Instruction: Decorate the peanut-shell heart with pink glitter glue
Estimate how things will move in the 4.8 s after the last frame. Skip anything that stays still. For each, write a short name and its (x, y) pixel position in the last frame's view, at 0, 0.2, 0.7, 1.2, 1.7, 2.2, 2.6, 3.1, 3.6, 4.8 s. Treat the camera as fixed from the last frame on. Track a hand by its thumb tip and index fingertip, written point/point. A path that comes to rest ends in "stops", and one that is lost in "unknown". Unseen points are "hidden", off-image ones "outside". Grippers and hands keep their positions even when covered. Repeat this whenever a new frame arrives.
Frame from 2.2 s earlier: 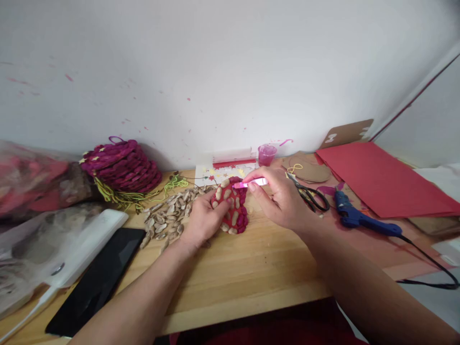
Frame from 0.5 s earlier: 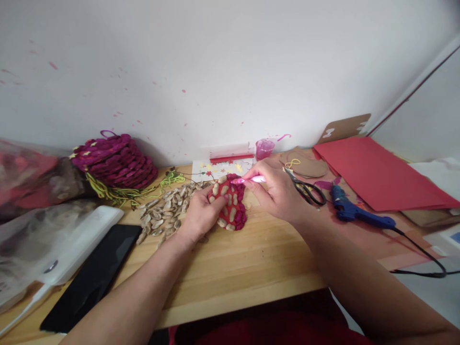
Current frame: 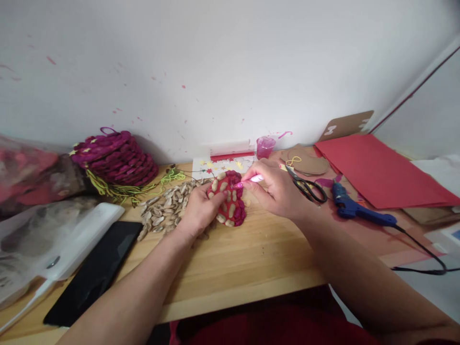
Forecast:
right hand: (245, 181)/(247, 185) (244, 181)/(246, 185) (245, 180)/(247, 183) (246, 178)/(248, 182) (247, 177)/(248, 181) (247, 176)/(249, 180) (249, 173)/(251, 177) (246, 177)/(248, 180) (242, 182)/(244, 185) (250, 174)/(253, 177)

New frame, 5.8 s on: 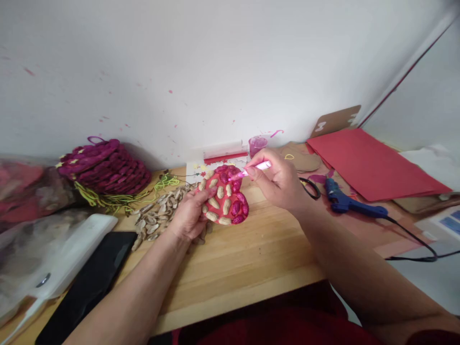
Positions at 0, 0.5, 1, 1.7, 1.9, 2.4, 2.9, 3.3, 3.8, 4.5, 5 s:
red peanut-shell heart: (224, 196) (225, 196) (226, 197) (228, 196) (228, 197) (233, 196) stops
pink and white brush pen: (250, 171) (250, 171) (251, 173) (273, 147) (280, 140) (263, 135) (265, 133) (258, 156) (255, 173) (254, 174) (249, 181)
left hand: (223, 188)/(217, 191) (223, 188)/(213, 196) (225, 190)/(220, 189) (229, 188)/(220, 198) (231, 191)/(217, 203) (237, 200)/(226, 208) (231, 190)/(223, 205) (230, 192)/(223, 205) (233, 197)/(230, 201) (231, 198)/(226, 207) (230, 198)/(230, 204)
right hand: (248, 168)/(250, 172) (250, 167)/(251, 172) (249, 168)/(251, 173) (276, 142)/(276, 145) (285, 132)/(285, 135) (255, 140)/(261, 141) (259, 135)/(263, 138) (262, 144)/(261, 153) (253, 174)/(252, 172) (253, 175)/(251, 172) (250, 182)/(248, 180)

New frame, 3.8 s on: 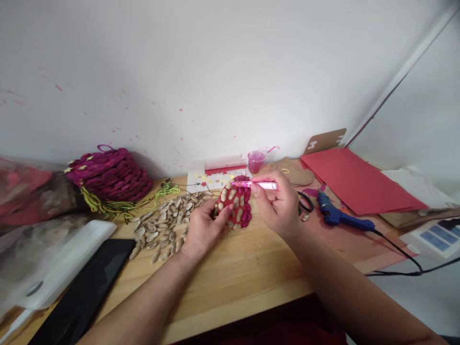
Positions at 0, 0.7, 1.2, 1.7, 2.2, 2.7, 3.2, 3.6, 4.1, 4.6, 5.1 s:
pink and white brush pen: (254, 185) (253, 185) (249, 191) (250, 197) (251, 197) (254, 196) (250, 194) (249, 193) (248, 193) (249, 191) (251, 188)
left hand: (232, 206)/(230, 210) (231, 208)/(225, 216) (230, 207)/(230, 213) (231, 208)/(230, 217) (232, 209)/(230, 221) (230, 209)/(231, 217) (233, 206)/(230, 217) (233, 205)/(229, 214) (235, 206)/(230, 214) (235, 205)/(232, 210) (234, 202)/(226, 213)
right hand: (253, 185)/(252, 183) (252, 186)/(251, 183) (250, 192)/(248, 190) (249, 198)/(248, 197) (250, 199)/(248, 198) (253, 196)/(252, 196) (250, 195)/(249, 194) (249, 194)/(248, 193) (247, 194)/(245, 193) (250, 190)/(248, 190) (252, 188)/(250, 186)

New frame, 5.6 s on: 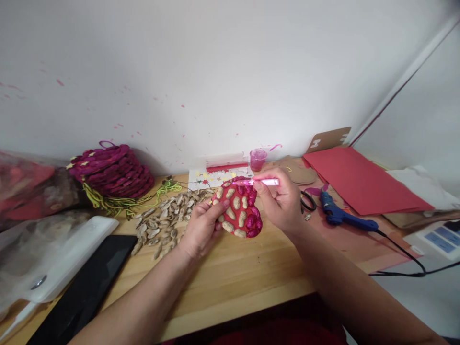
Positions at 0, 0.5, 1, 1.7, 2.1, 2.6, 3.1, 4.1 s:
left hand: (237, 202)/(225, 212) (237, 201)/(228, 211) (239, 202)/(228, 212) (237, 202)/(232, 209) (237, 203)/(232, 209) (237, 203)/(231, 210) (237, 203)/(234, 205) (235, 203)/(235, 205)

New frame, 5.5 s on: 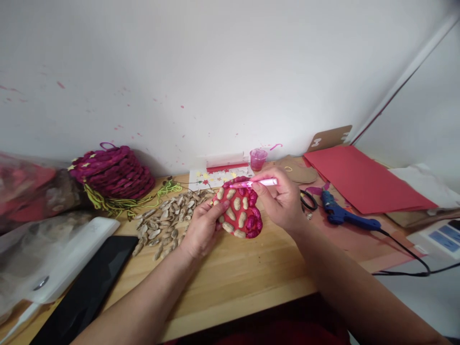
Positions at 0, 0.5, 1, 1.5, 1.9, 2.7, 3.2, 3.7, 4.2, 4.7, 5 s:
red peanut-shell heart: (239, 208) (240, 208) (240, 208) (239, 209) (236, 204) (237, 200) (235, 196) (235, 195) (231, 190) stops
pink and white brush pen: (253, 183) (256, 180) (255, 181) (255, 181) (259, 178) (260, 176) (261, 180) (259, 184) (262, 184) (263, 186) (267, 181)
left hand: (236, 200)/(226, 208) (233, 201)/(215, 215) (234, 200)/(216, 215) (235, 201)/(217, 214) (234, 201)/(233, 203) (234, 202)/(235, 201) (232, 203)/(232, 207) (233, 205)/(231, 211) (229, 203)/(232, 201) (228, 204)/(232, 192) (226, 204)/(232, 194)
right hand: (256, 182)/(255, 181) (257, 179)/(256, 181) (258, 180)/(257, 180) (257, 179)/(256, 180) (260, 177)/(259, 177) (262, 175)/(261, 175) (263, 180)/(260, 179) (260, 184)/(258, 182) (264, 185)/(262, 183) (263, 186)/(263, 185) (266, 182)/(266, 182)

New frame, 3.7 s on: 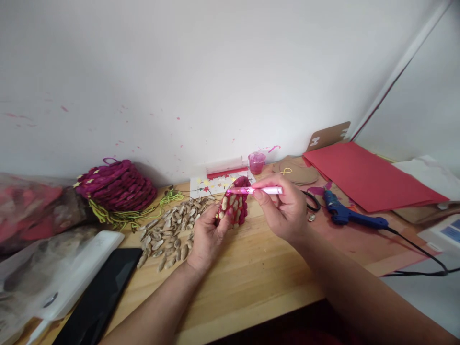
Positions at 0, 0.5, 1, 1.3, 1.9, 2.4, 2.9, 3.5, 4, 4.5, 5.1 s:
pink and white brush pen: (255, 190) (258, 189) (260, 192) (263, 187) (262, 185) (260, 181) stops
left hand: (233, 211)/(232, 217) (229, 209)/(231, 208) (228, 211)/(232, 199) (226, 211)/(232, 200) (227, 210)/(231, 214) (225, 209)/(228, 215) (225, 208)/(227, 215) (226, 207)/(224, 217) (229, 208)/(227, 215) stops
right hand: (257, 190)/(255, 188) (260, 190)/(258, 188) (260, 191)/(259, 191) (263, 188)/(262, 187) (263, 185)/(262, 185) (262, 177)/(262, 178) (262, 173)/(264, 175) (257, 180)/(256, 180) stops

